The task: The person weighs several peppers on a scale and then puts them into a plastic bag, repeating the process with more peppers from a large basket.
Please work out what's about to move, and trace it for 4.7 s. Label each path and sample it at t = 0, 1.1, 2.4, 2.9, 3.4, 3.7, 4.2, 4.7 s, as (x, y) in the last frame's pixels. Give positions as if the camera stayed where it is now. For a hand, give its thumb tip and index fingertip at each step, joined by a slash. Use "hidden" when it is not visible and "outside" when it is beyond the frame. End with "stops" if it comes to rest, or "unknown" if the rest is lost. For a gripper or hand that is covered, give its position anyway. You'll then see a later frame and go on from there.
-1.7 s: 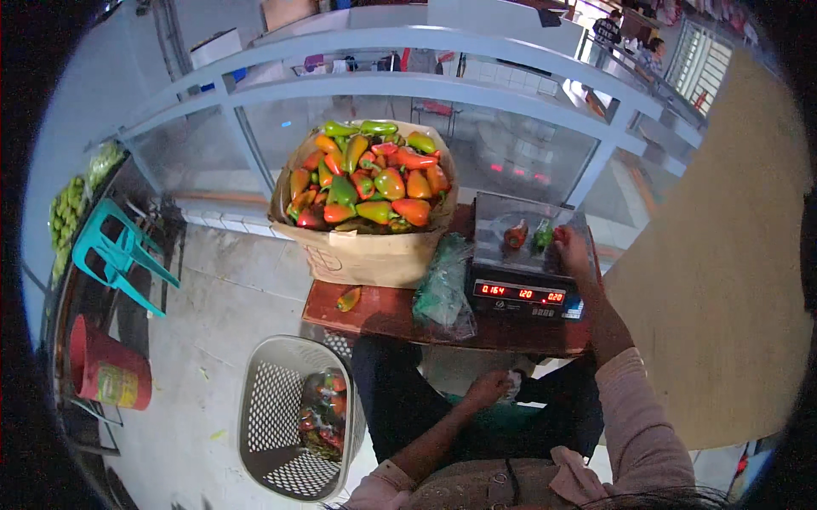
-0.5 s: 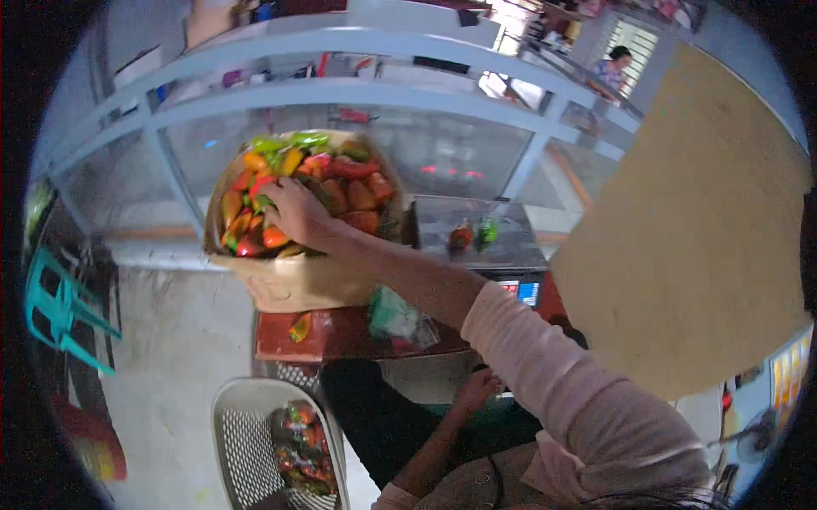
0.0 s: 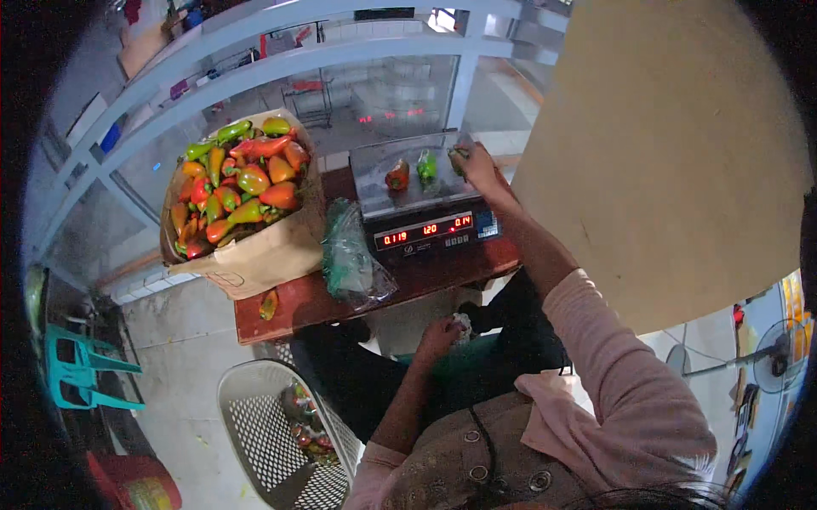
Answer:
small bright green pepper: (426, 168) (426, 168) (423, 166) (457, 270) (462, 289) (465, 299) (457, 302) (460, 303)
dark green pepper: (460, 161) (436, 182) hidden (464, 268) (468, 301) (463, 285) stops
clear plastic bag: (461, 329) (436, 335) (409, 313) (431, 293) (441, 288) (439, 272) (431, 275) (430, 285)
left hand: (458, 328)/(456, 327) (436, 337)/(432, 335) (393, 335)/(393, 328) (404, 311)/(404, 298) (459, 323)/(461, 313) (452, 321)/(449, 311) (428, 319)/(423, 313) (428, 311)/(424, 307)
right hand: (445, 153)/(452, 144) (437, 331)/(432, 327) (412, 172)/(430, 155) (473, 288)/(448, 252) (470, 282)/(445, 280) (474, 262)/(450, 264) (473, 263)/(450, 264) (474, 264)/(455, 268)

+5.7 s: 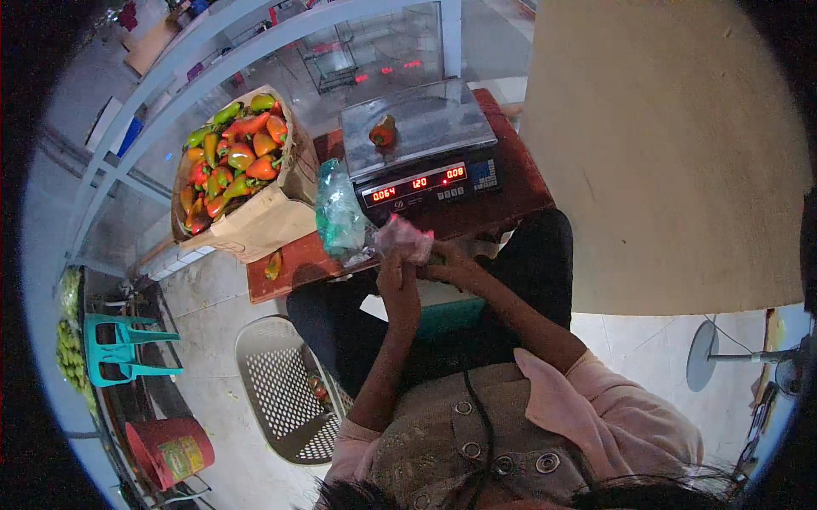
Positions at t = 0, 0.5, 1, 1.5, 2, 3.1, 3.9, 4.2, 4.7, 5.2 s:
red-orange pepper with green patches: (382, 133) (382, 133) (382, 133) (382, 133) (382, 133) (388, 268) (307, 254) (328, 244) (335, 243) (387, 244)
small bright green pepper: (440, 259) (439, 259) (423, 273) (406, 288) (389, 304) hidden (332, 248) (359, 234) (389, 235) (417, 236)
dark green pepper: (450, 239) (449, 239) (433, 250) (417, 262) (401, 274) hidden (338, 230) (371, 217) (355, 214) (428, 222)
clear plastic bag: (403, 240) (417, 235) (409, 262) (393, 272) (393, 280) (373, 267) (318, 232) (326, 213) (326, 209) (383, 220)
left hand: (413, 257)/(413, 251) (415, 270)/(417, 263) (402, 266)/(407, 259) (385, 264)/(389, 271) (368, 260)/(373, 267) (345, 257)/(355, 262) (266, 224)/(277, 232) (248, 199)/(264, 203) (313, 206)/(304, 180) (383, 196)/(397, 198)
right hand: (421, 271)/(418, 254) (454, 221)/(432, 221) (405, 280)/(401, 271) (405, 287)/(391, 268) (413, 266)/(403, 255) (403, 266)/(390, 245) (340, 209)/(335, 197) (325, 161)/(324, 147) (308, 177)/(298, 161) (295, 181)/(291, 160)

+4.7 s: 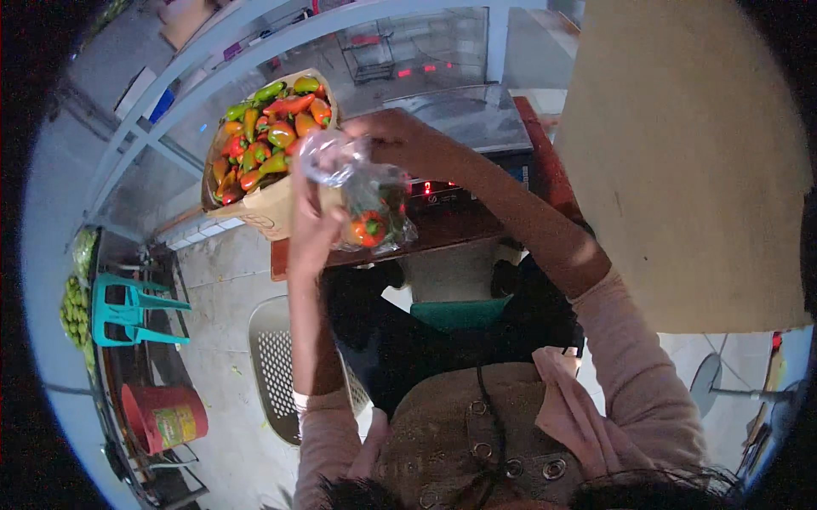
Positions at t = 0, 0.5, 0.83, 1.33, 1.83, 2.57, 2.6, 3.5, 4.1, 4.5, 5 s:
red-orange pepper with green patches: (369, 228) (421, 234) (408, 241) (423, 232) (431, 241) hidden hidden hidden hidden (463, 273) (465, 195)
small bright green pepper: (423, 226) (449, 230) hidden hidden hidden hidden hidden hidden hidden hidden hidden
dark green pepper: (392, 201) (461, 218) (437, 204) (428, 201) (435, 205) (426, 290) (421, 291) hidden hidden (521, 240) (470, 172)
clear plastic bag: (364, 194) (417, 212) (399, 196) (386, 199) (404, 204) (429, 235) (429, 235) (488, 241) (449, 265) (500, 245) (466, 188)
left hand: (352, 190)/(344, 164) (419, 188)/(431, 192) (379, 195)/(388, 198) (382, 195)/(402, 198) (391, 184)/(405, 194) (429, 263)/(426, 251) (424, 266)/(422, 254) (422, 256)/(420, 243) (419, 260)/(429, 246) (486, 206)/(474, 195) (438, 163)/(429, 171)
right hand: (350, 160)/(340, 145) (337, 163)/(334, 143) (372, 109)/(374, 101) (446, 191)/(443, 169) (452, 208)/(453, 186) (447, 204)/(442, 182) (462, 192)/(457, 175) (441, 248)/(436, 221) (517, 284)/(508, 266) (512, 183)/(497, 172) (454, 235)/(454, 220)

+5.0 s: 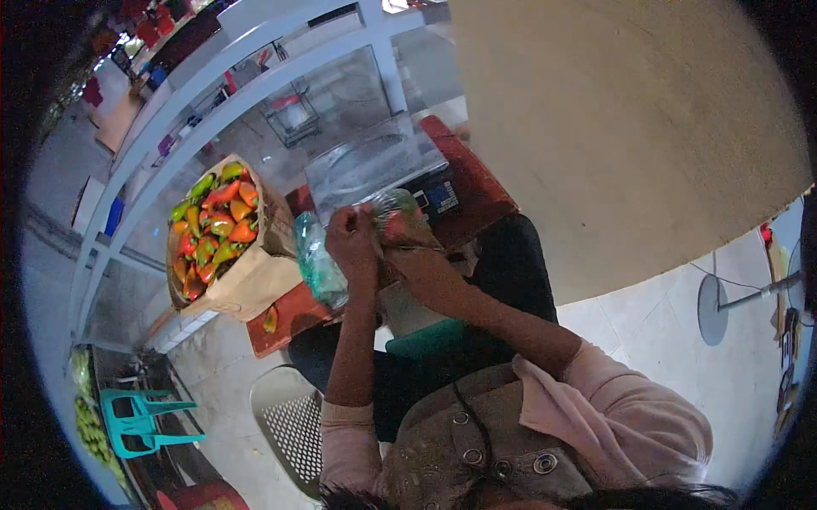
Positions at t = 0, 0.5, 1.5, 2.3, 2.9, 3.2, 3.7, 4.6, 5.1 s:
red-orange pepper with green patches: (397, 228) (443, 270) hidden (417, 266) (474, 278) hidden hidden hidden hidden
dark green pepper: (397, 205) (450, 218) (422, 247) (422, 202) (422, 271) (404, 245) (436, 293) hidden hidden
clear plastic bag: (398, 221) (447, 243) (434, 255) (413, 232) (446, 271) (400, 245) (434, 288) (400, 276) (401, 265)
left hand: (366, 206)/(362, 216) (425, 229)/(418, 215) (403, 201)/(394, 197) (376, 219)/(372, 222) (408, 240)/(401, 230) (375, 235)/(372, 237) (419, 258)/(414, 249) (396, 265)/(393, 267) (398, 255)/(393, 255)
right hand: (399, 267)/(396, 254) (430, 184)/(424, 186) (417, 242)/(403, 246) (402, 264)/(381, 273) (414, 251)/(402, 250) (403, 255)/(395, 268) (434, 242)/(421, 234) (404, 262)/(411, 257) (398, 245)/(406, 248)

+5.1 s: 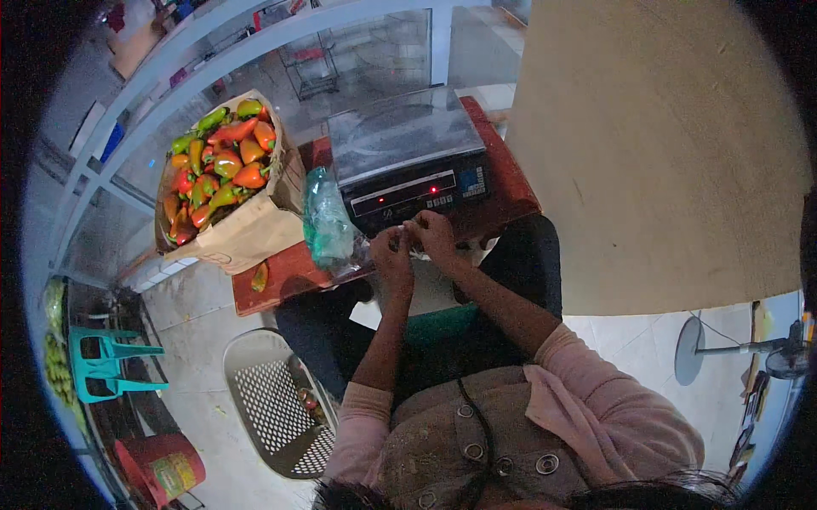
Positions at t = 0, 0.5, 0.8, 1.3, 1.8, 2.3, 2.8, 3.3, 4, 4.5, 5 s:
clear plastic bag: (410, 242) (411, 236) (404, 239) (401, 236) (402, 241) (410, 239) (414, 244) (413, 244) (432, 252) (459, 298) (363, 316)
left hand: (408, 231)/(403, 231) (406, 236)/(403, 225) (401, 239)/(399, 225) (395, 232)/(391, 222) (397, 227)/(390, 226) (397, 226)/(392, 225) (399, 229)/(400, 225) (396, 228)/(396, 222) (429, 242)/(429, 233) (449, 274)/(446, 270) (323, 309)/(334, 299)
right hand: (411, 221)/(417, 226) (409, 222)/(413, 218) (406, 227)/(411, 222) (402, 223)/(407, 219) (401, 224)/(406, 218) (404, 221)/(405, 211) (407, 221)/(408, 215) (404, 225)/(407, 216) (427, 227)/(435, 224) (447, 243)/(450, 249) (401, 236)/(407, 234)

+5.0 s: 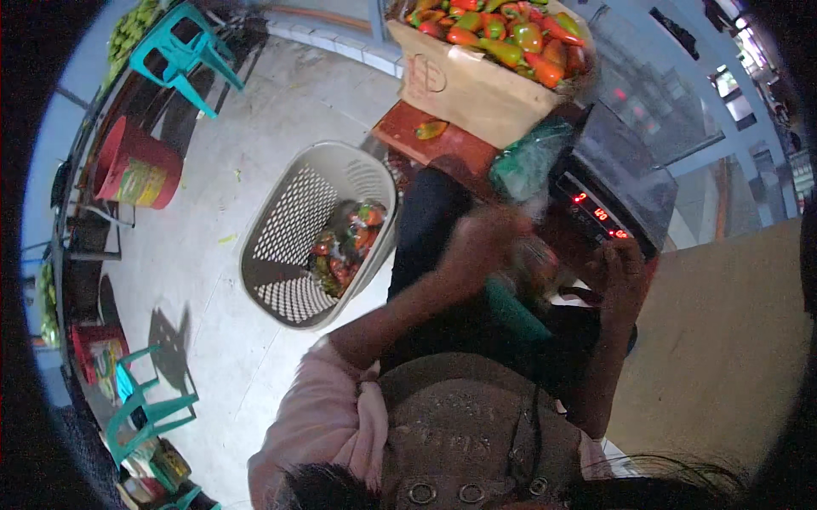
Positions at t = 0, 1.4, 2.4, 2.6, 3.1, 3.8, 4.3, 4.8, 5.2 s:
clear plastic bag: (532, 266) (325, 255) hidden hidden hidden hidden hidden hidden hidden
clear plastic bag: hidden (515, 206) (505, 230) (506, 233) (557, 260) (570, 305) (547, 255) (566, 253) (600, 266)
left hand: (514, 227)/(519, 227) (340, 248)/(338, 249) (495, 249)/(498, 235) (501, 222)/(504, 217) (564, 261)/(565, 244) (586, 271)/(582, 262) (553, 249)/(551, 237) (557, 263)/(554, 246) (561, 199)/(554, 193)
right hand: (608, 249)/(607, 251) (523, 225)/(532, 208) (514, 264)/(518, 249) (524, 262)/(526, 253) (576, 261)/(575, 259) (604, 266)/(596, 277) (569, 261)/(574, 273) (598, 262)/(594, 260) (632, 271)/(629, 282)

